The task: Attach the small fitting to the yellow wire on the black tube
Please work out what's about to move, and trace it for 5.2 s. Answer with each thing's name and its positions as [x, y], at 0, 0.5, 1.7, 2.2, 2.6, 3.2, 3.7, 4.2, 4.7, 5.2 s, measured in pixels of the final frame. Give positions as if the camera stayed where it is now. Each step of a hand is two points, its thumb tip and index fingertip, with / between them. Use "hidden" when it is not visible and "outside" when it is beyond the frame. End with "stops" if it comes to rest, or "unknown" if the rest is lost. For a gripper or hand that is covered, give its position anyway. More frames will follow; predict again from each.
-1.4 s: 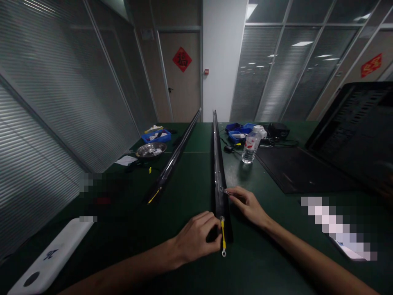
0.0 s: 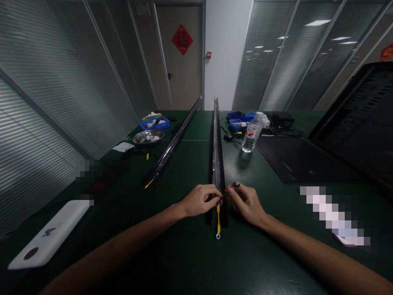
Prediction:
right hand: [229, 191]/[226, 193] [229, 192]/[227, 197] [228, 194]/[225, 200] stops

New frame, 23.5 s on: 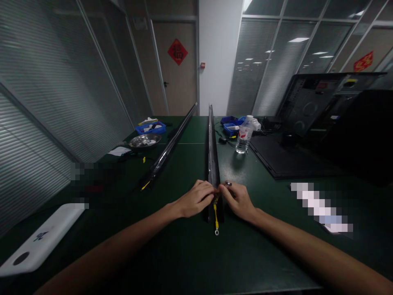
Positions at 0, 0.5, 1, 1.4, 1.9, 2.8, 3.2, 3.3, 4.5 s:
right hand: [221, 188]/[220, 195] [219, 191]/[215, 196] [220, 188]/[211, 189] [223, 186]/[219, 184] [224, 185]/[220, 186] [226, 185]/[221, 184] stops

